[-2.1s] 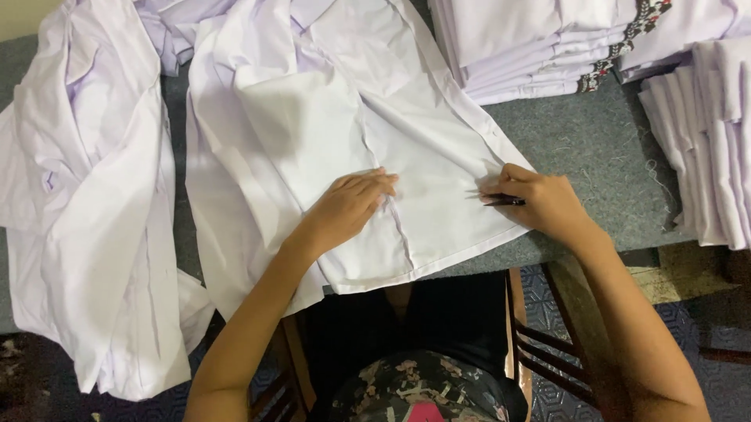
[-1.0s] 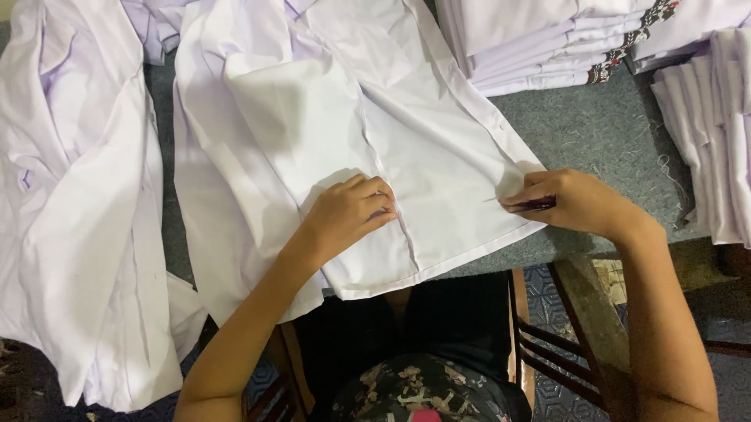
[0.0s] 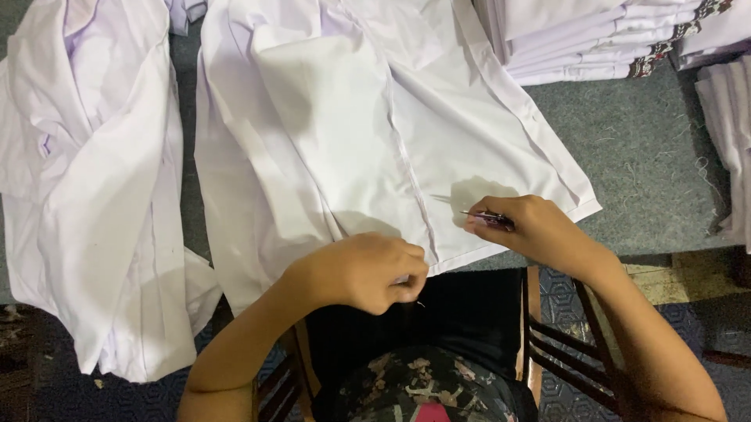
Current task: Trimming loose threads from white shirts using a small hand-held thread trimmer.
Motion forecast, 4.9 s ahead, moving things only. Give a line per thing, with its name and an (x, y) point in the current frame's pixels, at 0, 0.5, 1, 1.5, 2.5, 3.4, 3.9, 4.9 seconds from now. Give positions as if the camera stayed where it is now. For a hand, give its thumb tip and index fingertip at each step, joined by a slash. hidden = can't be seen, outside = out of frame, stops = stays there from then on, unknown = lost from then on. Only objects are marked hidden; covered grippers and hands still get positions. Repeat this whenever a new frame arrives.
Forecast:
purple and black thread trimmer: (489, 218) (471, 245) (442, 292) (492, 269) (510, 230) (529, 214) (520, 221) (505, 225)
left hand: (415, 293)/(403, 296) (388, 284)/(384, 285) (380, 272)/(379, 261) (431, 213)/(440, 218) (452, 223)/(451, 217) (453, 224)/(451, 215) (456, 229)/(452, 220) (454, 233)/(448, 226)
right hand: (474, 229)/(469, 217) (451, 259)/(444, 245) (431, 266)/(443, 272) (473, 246)/(474, 239) (467, 233)/(464, 217) (480, 216)/(482, 211) (479, 221)/(480, 216) (467, 229)/(462, 219)

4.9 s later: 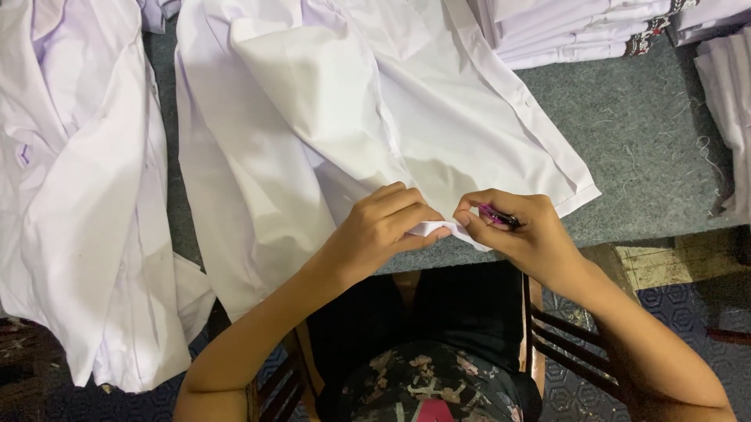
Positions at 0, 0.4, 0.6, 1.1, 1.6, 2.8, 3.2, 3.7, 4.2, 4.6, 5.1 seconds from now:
purple and black thread trimmer: (500, 218) (528, 190) (499, 204) (481, 222) (481, 221) (491, 217) (506, 206) (495, 217) (479, 232) (481, 226) (474, 239)
left hand: (447, 228)/(441, 221) (447, 225)/(441, 218) (447, 223)/(442, 215) (445, 225)/(441, 217) (446, 227)/(437, 224) (446, 227)/(443, 223) (449, 229)/(443, 224) (453, 231)/(446, 227) (444, 231)/(445, 230) (429, 227)/(433, 227) (435, 227)/(436, 226)
right hand: (461, 223)/(455, 213) (485, 190)/(483, 188) (502, 180)/(471, 205) (465, 242)/(461, 225) (460, 239)/(460, 224) (469, 238)/(471, 219) (480, 234)/(471, 202) (466, 221)/(455, 211) (460, 233)/(458, 217) (468, 239)/(461, 223) (456, 254)/(470, 253)

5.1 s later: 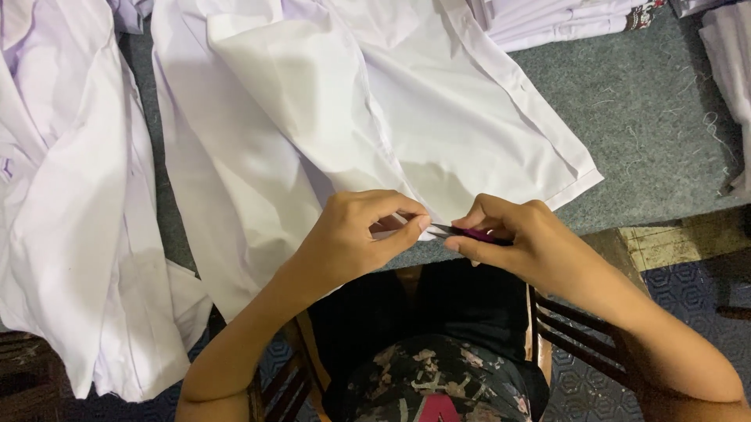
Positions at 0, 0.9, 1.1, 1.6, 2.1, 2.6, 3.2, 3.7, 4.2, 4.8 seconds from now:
white shirt: (343, 127) (343, 128) (344, 128) (344, 132) (344, 137) (343, 138) (345, 132) (349, 133) (363, 125) (360, 130)
purple and black thread trimmer: (469, 233) (468, 236) (467, 239) (490, 208) (450, 205) (610, 245) (593, 140) (607, 138) (700, 72) (431, 241)
left hand: (426, 224)/(428, 222) (429, 225)/(432, 223) (431, 228)/(433, 226) (414, 280)/(384, 288) (389, 281)/(383, 290) (389, 273)/(380, 279) (361, 241)/(356, 253) (504, 283)/(517, 225) (446, 291)/(461, 292) (266, 246)/(273, 219)
right hand: (451, 250)/(466, 248) (450, 248)/(456, 243) (449, 250)/(455, 243) (470, 229)/(476, 204) (446, 212)/(446, 196) (583, 294)/(588, 295) (551, 163)/(596, 164) (571, 157)/(600, 163) (651, 72)/(675, 64) (440, 229)/(401, 213)

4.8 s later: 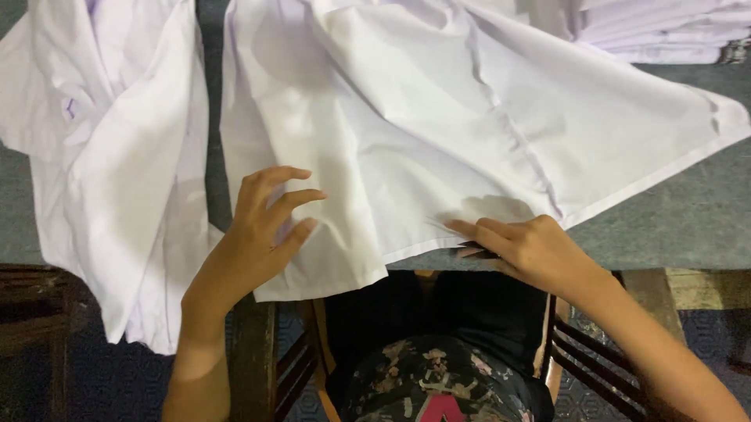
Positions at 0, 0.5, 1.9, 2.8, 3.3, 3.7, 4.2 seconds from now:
purple and black thread trimmer: (475, 249) (638, 147) hidden (445, 206) (428, 202) (442, 199) (459, 188)
left hand: (314, 226)/(324, 199) (294, 207)/(302, 177) (254, 274)/(229, 270) (407, 191)/(397, 180) (408, 189)/(393, 186) (409, 199)/(402, 192) (408, 203)/(405, 194)
right hand: (484, 237)/(451, 215) (604, 142)/(601, 125) unknown

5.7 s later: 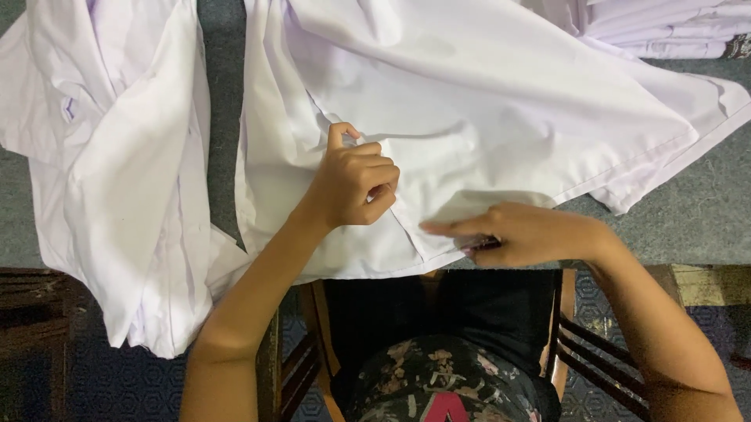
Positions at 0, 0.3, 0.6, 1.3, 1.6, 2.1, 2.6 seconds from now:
purple and black thread trimmer: (481, 245) (482, 243) (495, 269) (505, 274) (508, 278) (430, 230) (456, 221)
left hand: (381, 184)/(379, 198) (380, 185)/(380, 197) (381, 184)/(380, 196) (375, 180)/(371, 195) (374, 176)/(374, 194) (323, 143)/(336, 159) (265, 112)/(248, 135)
right hand: (474, 263)/(437, 247) (477, 271)/(459, 267) (495, 287)/(484, 288) (507, 296)/(467, 290) (505, 297)/(476, 297) (420, 243)/(428, 232) (441, 233)/(447, 242)

